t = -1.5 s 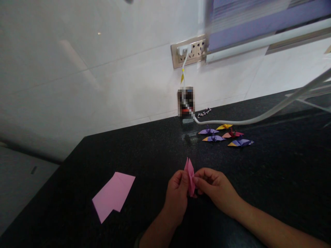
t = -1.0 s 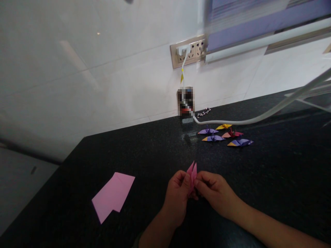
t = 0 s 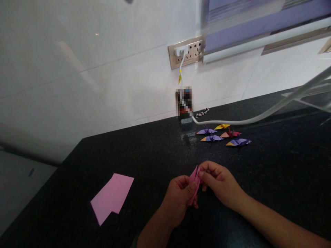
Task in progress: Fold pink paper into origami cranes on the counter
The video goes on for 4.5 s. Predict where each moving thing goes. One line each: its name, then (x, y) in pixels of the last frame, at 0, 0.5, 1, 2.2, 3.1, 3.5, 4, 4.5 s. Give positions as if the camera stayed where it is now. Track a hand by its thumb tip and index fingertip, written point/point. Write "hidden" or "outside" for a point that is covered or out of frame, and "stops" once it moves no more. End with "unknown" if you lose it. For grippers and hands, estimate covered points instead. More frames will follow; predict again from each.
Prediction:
folded pink origami paper: (195, 182) (193, 180) (193, 177) (197, 176) (200, 187) (203, 192) (200, 186) (187, 177)
left hand: (196, 182)/(197, 188) (197, 180)/(196, 187) (198, 182)/(197, 183) (201, 186)/(200, 188) (200, 187)/(205, 195) (203, 191)/(208, 199) (204, 190)/(206, 196) (188, 176)/(191, 184)
right hand: (197, 172)/(198, 177) (196, 172)/(196, 179) (193, 181)/(195, 184) (196, 180)/(197, 185) (196, 182)/(201, 186) (197, 175)/(205, 179) (198, 173)/(202, 183) (193, 181)/(195, 189)

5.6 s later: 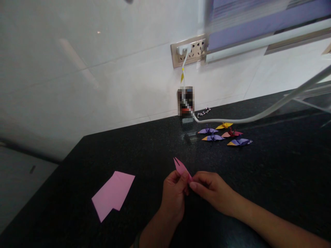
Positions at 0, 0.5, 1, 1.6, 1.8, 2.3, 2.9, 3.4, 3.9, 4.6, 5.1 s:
folded pink origami paper: (184, 172) (185, 175) (186, 176) (187, 178) (188, 179) (188, 180) (190, 178) (185, 176) (188, 175) (189, 182) (195, 184)
left hand: (188, 173)/(189, 179) (188, 173)/(190, 178) (191, 176)/(192, 180) (183, 171)/(187, 179) (183, 171)/(185, 174) (182, 172)/(186, 178) (190, 175)/(195, 182) (182, 170)/(183, 175) (186, 173)/(189, 177) (188, 177)/(183, 172) (193, 188)/(195, 180)
right hand: (191, 184)/(194, 194) (192, 181)/(196, 192) (191, 181)/(194, 193) (192, 181)/(192, 192) (192, 182)/(196, 192) (193, 182)/(199, 195) (191, 181)/(195, 194) (192, 180)/(197, 193) (192, 178)/(195, 193) (195, 181)/(197, 179) (202, 186)/(196, 186)

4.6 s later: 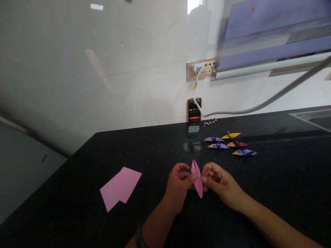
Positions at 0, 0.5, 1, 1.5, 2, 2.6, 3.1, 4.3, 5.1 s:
folded pink origami paper: (197, 179) (202, 181) (204, 181) (206, 188) (207, 187) (205, 188) (208, 189) (207, 183) (207, 189)
left hand: (196, 175)/(191, 171) (201, 185)/(203, 178) (202, 182)/(204, 180) (206, 183)/(206, 184) (207, 184)/(207, 184) (207, 182)/(201, 174) (206, 181)/(209, 185) (200, 177)/(204, 183) (203, 182)/(203, 190)
right hand: (203, 178)/(204, 177) (209, 184)/(204, 183) (206, 179)/(205, 184) (208, 184)/(208, 188) (209, 184)/(210, 187) (208, 180)/(207, 181) (207, 187)/(211, 190) (212, 188)/(207, 188) (213, 190)/(202, 187)

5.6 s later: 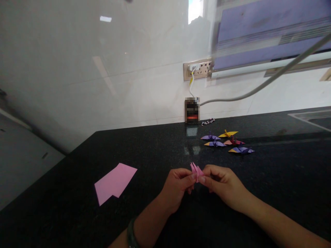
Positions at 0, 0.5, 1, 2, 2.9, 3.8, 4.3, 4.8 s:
left hand: (198, 176)/(198, 184) (196, 174)/(198, 182) (199, 172)/(200, 173) (199, 174)/(198, 178) (199, 175)/(195, 176) (200, 175)/(200, 175) (200, 175)/(199, 180) (201, 177)/(202, 182)
right hand: (200, 178)/(203, 185) (199, 175)/(199, 178) (202, 170)/(203, 179) (201, 172)/(201, 179) (199, 172)/(202, 179) (197, 179)/(196, 181) (196, 183)/(200, 187) (195, 190)/(204, 193)

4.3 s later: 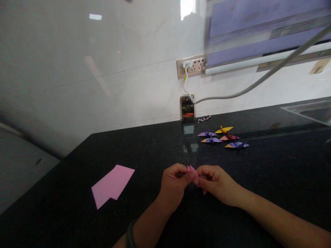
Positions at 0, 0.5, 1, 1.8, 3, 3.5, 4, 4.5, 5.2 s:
left hand: (196, 173)/(196, 177) (197, 174)/(198, 179) (194, 172)/(196, 180) (188, 164)/(192, 174) (193, 175)/(197, 172) (190, 175)/(197, 174) (191, 174)/(197, 174) (193, 174)/(198, 173) (194, 174)/(198, 174)
right hand: (193, 180)/(197, 185) (192, 187)/(201, 190) (191, 183)/(197, 193) (194, 176)/(192, 179) (203, 176)/(196, 175) (202, 176)/(194, 167) (202, 176)/(198, 174) (202, 174)/(195, 164) (202, 174)/(194, 170)

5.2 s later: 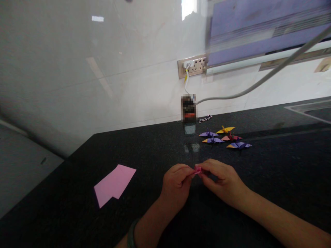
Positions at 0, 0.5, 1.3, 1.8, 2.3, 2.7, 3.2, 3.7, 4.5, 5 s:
folded pink origami paper: (198, 169) (197, 169) (195, 170) (194, 177) (195, 177) (194, 177) (193, 178) (193, 166) stops
left hand: (194, 175)/(199, 174) (195, 174)/(199, 174) (200, 177)/(200, 170) (197, 172)/(197, 180) (203, 182)/(202, 174) (203, 180)/(201, 184) (190, 167)/(197, 173) (194, 169)/(196, 171) (197, 174)/(192, 167) (198, 175)/(197, 171)
right hand: (203, 175)/(195, 171) (202, 173)/(198, 175) (197, 174)/(199, 179) (196, 181)/(198, 184) (194, 186)/(206, 195) (194, 188)/(207, 196) (193, 181)/(202, 195) (198, 173)/(200, 173) (199, 171)/(200, 173) (198, 173)/(198, 174)

